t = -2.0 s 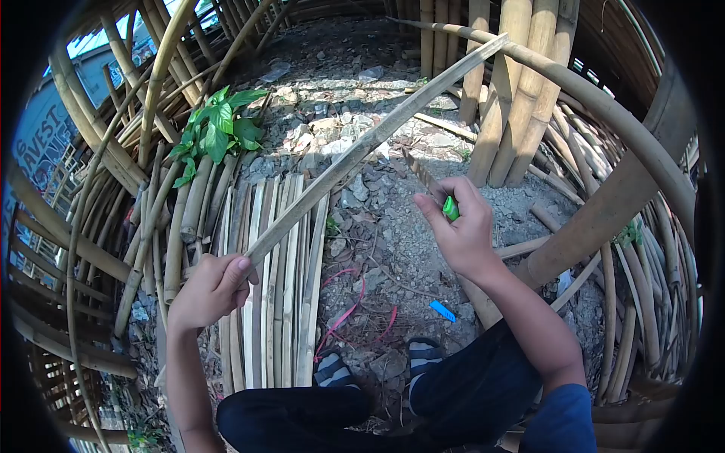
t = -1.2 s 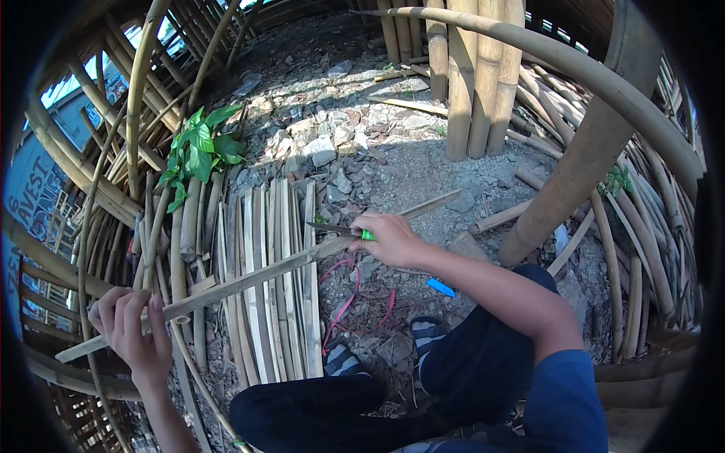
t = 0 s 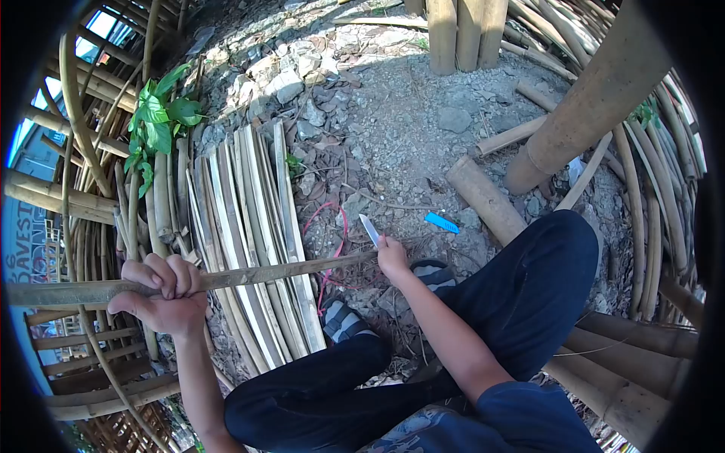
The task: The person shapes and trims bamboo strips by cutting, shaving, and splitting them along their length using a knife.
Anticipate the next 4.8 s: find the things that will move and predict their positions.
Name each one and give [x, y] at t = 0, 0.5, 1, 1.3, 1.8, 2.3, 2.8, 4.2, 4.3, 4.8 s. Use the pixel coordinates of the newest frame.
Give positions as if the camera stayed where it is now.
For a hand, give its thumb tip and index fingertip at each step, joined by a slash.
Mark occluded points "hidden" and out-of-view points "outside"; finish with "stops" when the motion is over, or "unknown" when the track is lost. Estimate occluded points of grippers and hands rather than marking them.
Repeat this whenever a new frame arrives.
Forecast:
long flat bamboo strip: [249, 275] [263, 277] [261, 280] [260, 284] [260, 282] [248, 291] [264, 288] [260, 287] [260, 288] [251, 289]
green-handled knife: [377, 240] [367, 253] [351, 254] [375, 257] [363, 258] [314, 263] [376, 263] [375, 266] [371, 266] [363, 267]
left hand: [105, 304]/[149, 283] [125, 340]/[182, 306] [127, 341]/[182, 308] [122, 341]/[180, 311] [127, 340]/[185, 309] [127, 347]/[183, 313] [130, 356]/[186, 321] [125, 346]/[181, 313] [127, 345]/[181, 313] [123, 337]/[173, 309]
right hand: [378, 236]/[379, 243] [369, 251]/[372, 266] [357, 251]/[357, 270] [374, 254]/[375, 270] [364, 257]/[361, 275] [320, 259]/[319, 284] [375, 256]/[374, 270] [375, 257]/[371, 271] [372, 258]/[369, 273] [361, 258]/[359, 273]

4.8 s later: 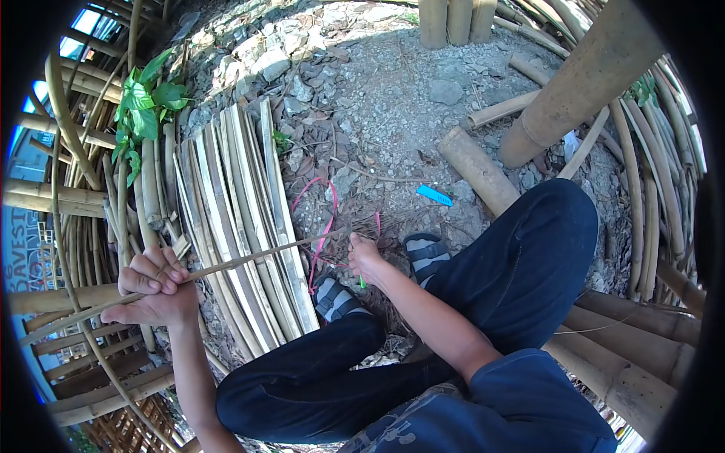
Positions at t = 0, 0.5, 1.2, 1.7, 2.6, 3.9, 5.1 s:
long flat bamboo strip: [232, 264] [219, 269] [216, 272] [212, 275] [208, 274] [206, 288] [206, 296]
green-handled knife: [353, 241] [334, 246] [321, 253] [321, 254] [297, 270] [292, 278] [296, 279]
left hand: [103, 323]/[152, 290] [102, 325]/[154, 292] [106, 326]/[156, 288] [109, 329]/[157, 286] [108, 322]/[160, 291] [111, 343]/[174, 308] [115, 352]/[177, 309]
right hand: [351, 232]/[349, 248] [333, 237]/[328, 255] [323, 243]/[317, 262] [321, 242]/[314, 262] [299, 248]/[296, 271] [287, 259]/[290, 284] [293, 262]/[291, 286]

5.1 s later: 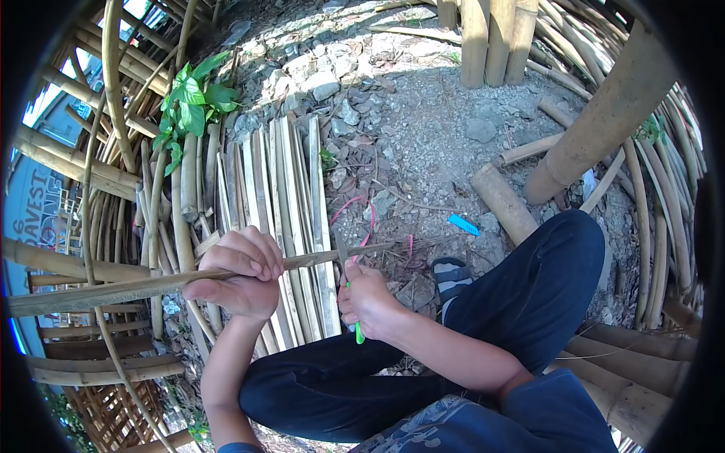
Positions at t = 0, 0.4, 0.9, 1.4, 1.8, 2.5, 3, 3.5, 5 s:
green-handled knife: [347, 275] [333, 275] [341, 278] [339, 279] [338, 282] [355, 277] [355, 271] [344, 275] [336, 286]
left hand: [176, 301]/[253, 272] [172, 294]/[251, 274] [168, 298]/[251, 276] [168, 306]/[255, 281] [169, 307]/[253, 281] [173, 309]/[253, 283] [175, 293]/[245, 265] [188, 289]/[246, 259] [179, 292]/[234, 264]

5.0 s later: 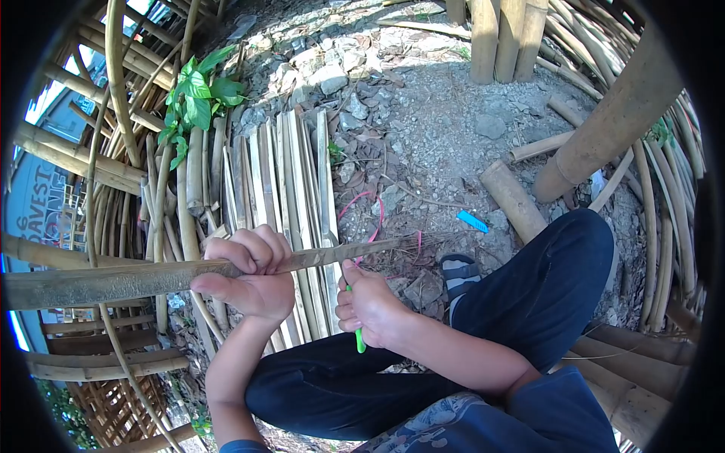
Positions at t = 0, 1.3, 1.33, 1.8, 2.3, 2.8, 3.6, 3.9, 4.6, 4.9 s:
green-handled knife: [347, 283] [349, 250] [349, 252] [349, 257] [344, 262] [349, 260] [368, 261] [350, 276] stops
right hand: [347, 262]/[343, 285] [359, 272]/[363, 268] [359, 272]/[363, 267] [355, 270]/[362, 268] [351, 267]/[359, 272] [348, 263]/[352, 275] [365, 248]/[360, 266] [349, 252]/[352, 279] [354, 251]/[353, 276] [347, 260]/[348, 285]

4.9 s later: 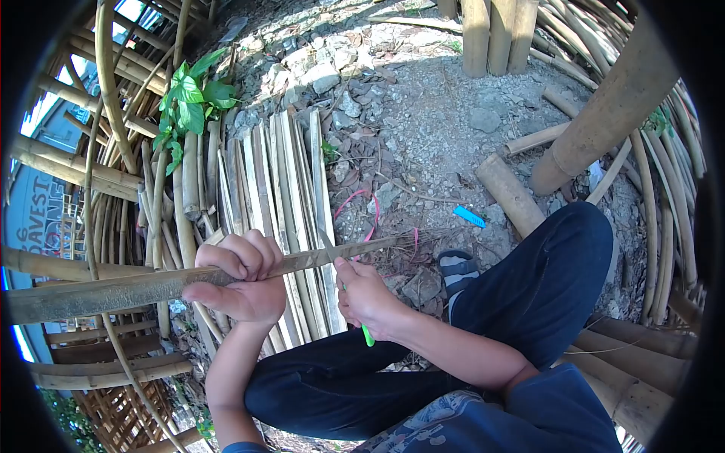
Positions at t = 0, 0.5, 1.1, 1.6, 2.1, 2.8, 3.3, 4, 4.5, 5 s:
long flat bamboo strip: [290, 263] [283, 261] [285, 264] [300, 268] [301, 265] [289, 261] [277, 249] [237, 233] [314, 216] [325, 204]
green-handled knife: [341, 279] [352, 277] [354, 258] [351, 264] [338, 272] [365, 255] [377, 255] [521, 140] [542, 167] [542, 161]
left hand: [180, 300]/[237, 270] [172, 286]/[229, 262] [169, 306]/[235, 282] [188, 331]/[249, 298] [185, 326]/[250, 290] [174, 308]/[233, 279] [186, 246]/[230, 242] [266, 202]/[291, 213] [259, 188]/[283, 201] [265, 178]/[291, 193]
right hand: [339, 262]/[341, 286] [346, 242]/[341, 269] [360, 259]/[357, 269] [357, 266]/[363, 284] [344, 277]/[353, 292] [370, 256]/[370, 271] [385, 238]/[368, 267] [524, 146]/[525, 145] [546, 158]/[550, 168] [544, 161]/[549, 171]

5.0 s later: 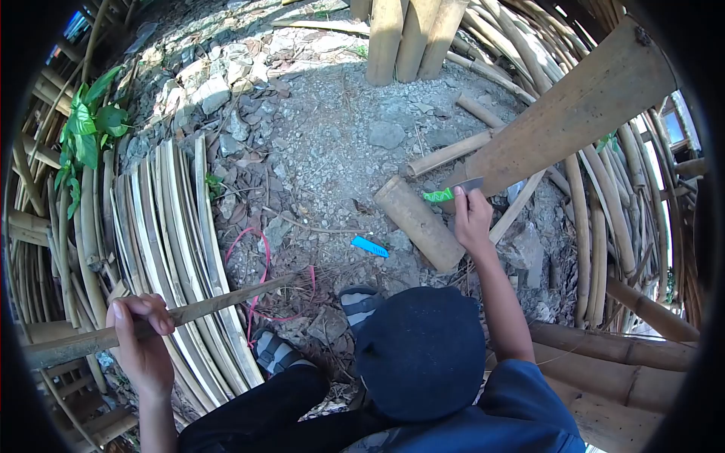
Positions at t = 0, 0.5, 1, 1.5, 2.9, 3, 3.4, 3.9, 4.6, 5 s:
long flat bamboo strip: [179, 316] [177, 314] [178, 315] [179, 314] [175, 319] [172, 322] [97, 323] [107, 330] [89, 353] [154, 366]
green-handled knife: [453, 191] [448, 190] [442, 203] [452, 200] [442, 217] [460, 186] [359, 227] [145, 297] [283, 299] [284, 302]
left hand: [112, 302]/[142, 310] [109, 299]/[140, 309] [109, 299]/[141, 309] [109, 299]/[141, 308] [103, 297]/[135, 305] [105, 299]/[137, 307] [135, 303]/[168, 297] [150, 339]/[188, 326] [61, 357]/[85, 327] [81, 403]/[116, 387]
right hand: [455, 192]/[461, 203] [455, 183]/[456, 196] [446, 197]/[453, 206] [457, 192]/[460, 206] [454, 194]/[458, 210] [465, 176]/[468, 195] [390, 157]/[416, 217] [121, 298]/[167, 289] [281, 282]/[272, 291] [281, 292]/[281, 306]

